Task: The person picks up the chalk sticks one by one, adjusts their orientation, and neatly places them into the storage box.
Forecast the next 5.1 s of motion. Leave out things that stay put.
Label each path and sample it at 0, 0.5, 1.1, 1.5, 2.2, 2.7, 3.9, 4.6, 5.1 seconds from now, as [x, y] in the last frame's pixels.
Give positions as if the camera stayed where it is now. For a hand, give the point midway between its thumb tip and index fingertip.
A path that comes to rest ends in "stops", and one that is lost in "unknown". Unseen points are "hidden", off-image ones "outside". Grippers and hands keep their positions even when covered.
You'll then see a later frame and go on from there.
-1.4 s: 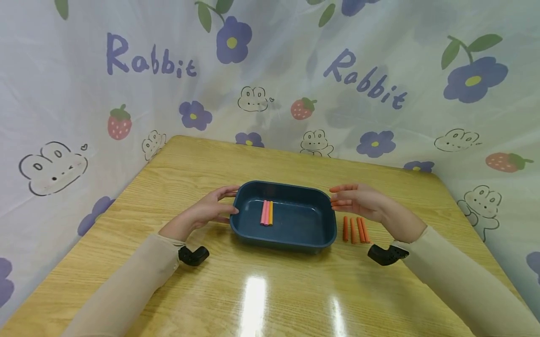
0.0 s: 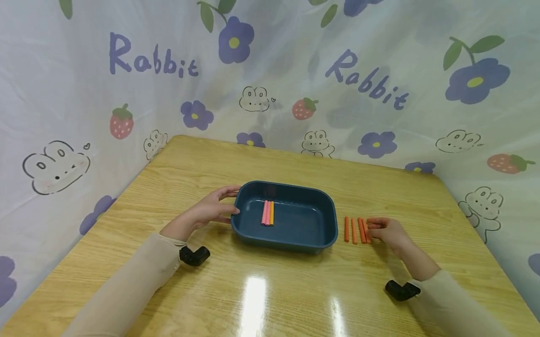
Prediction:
light orange chalk stick: [367, 230] [366, 228] [366, 223] [364, 212] [352, 198] [336, 189] [295, 190] [281, 206] [277, 212]
right hand: [360, 228] [360, 230] [360, 220] [359, 209] [346, 195] [327, 185] [286, 187] [272, 209] [268, 215]

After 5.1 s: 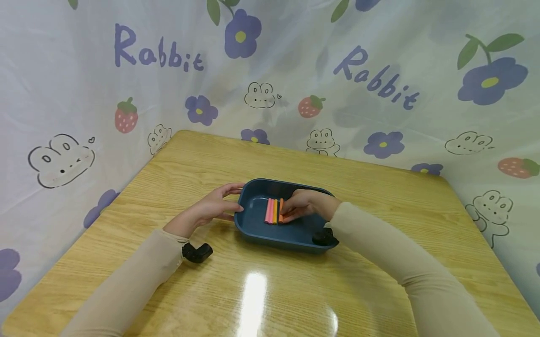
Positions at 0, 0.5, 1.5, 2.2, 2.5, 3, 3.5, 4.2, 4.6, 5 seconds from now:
red-orange chalk stick: [367, 233] [367, 233] [367, 233] [367, 233] [367, 233] [367, 233] [367, 233] [366, 229] [367, 227] [368, 220]
right hand: [271, 213] [269, 213] [292, 193] [333, 204] [348, 212] [361, 222] [361, 227] [358, 229] [359, 224] [359, 217]

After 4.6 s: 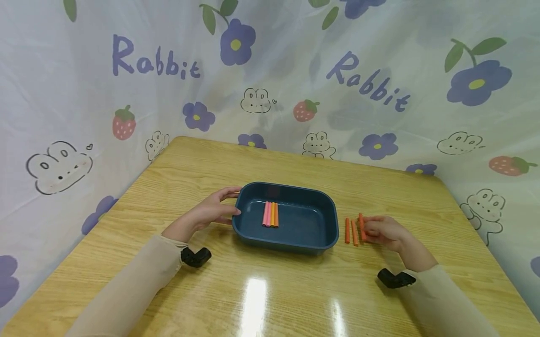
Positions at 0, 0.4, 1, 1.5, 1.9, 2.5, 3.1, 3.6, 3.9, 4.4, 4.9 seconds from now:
red-orange chalk stick: [362, 227] [362, 219] [352, 208] [337, 197] [323, 192] [300, 192] [282, 202] [281, 213] stops
right hand: [355, 224] [354, 217] [346, 203] [329, 193] [315, 188] [292, 188] [272, 201] [271, 214] [270, 215] [272, 211] [279, 198]

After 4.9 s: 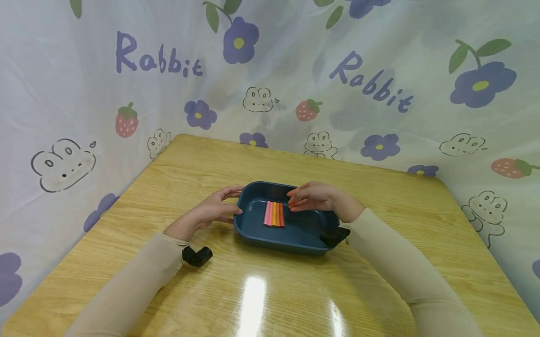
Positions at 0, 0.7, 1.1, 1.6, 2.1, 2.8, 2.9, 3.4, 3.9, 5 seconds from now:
light orange chalk stick: [356, 234] [356, 234] [356, 234] [356, 234] [356, 234] [358, 232] [358, 232] [360, 229] [356, 216] [340, 199]
right hand: [280, 197] [311, 204] [331, 211] [346, 221] [351, 227] [349, 232] [349, 232] [350, 226] [350, 214] [335, 196]

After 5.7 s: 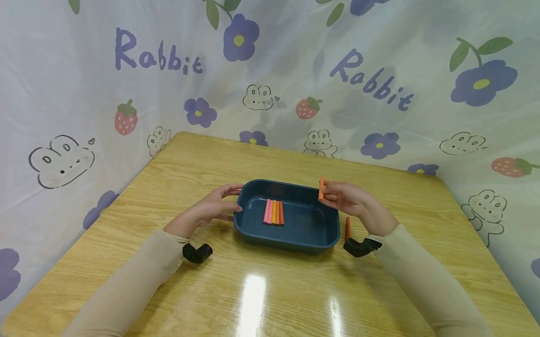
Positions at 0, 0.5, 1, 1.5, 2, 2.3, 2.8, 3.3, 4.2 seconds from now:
light orange chalk stick: [321, 190] [305, 188] [292, 193] [289, 200] [285, 206] [285, 210] [285, 213] stops
right hand: [314, 186] [298, 186] [284, 191] [280, 202] [276, 208] [275, 212] [275, 215] [278, 208] [301, 198]

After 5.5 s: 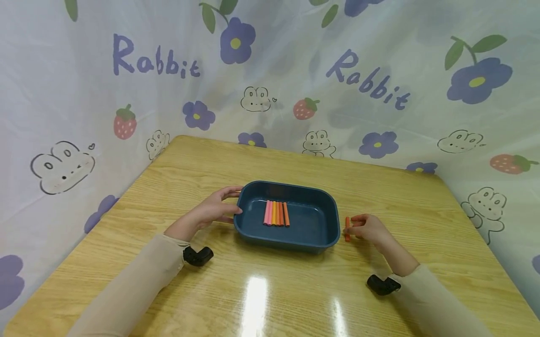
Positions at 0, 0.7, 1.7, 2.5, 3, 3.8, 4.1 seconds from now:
red-orange chalk stick: [348, 229] [348, 227] [345, 207] [325, 192] [307, 193] [294, 198] [290, 201]
right hand: [340, 228] [340, 228] [337, 206] [319, 190] [302, 192] [285, 202] [282, 205]

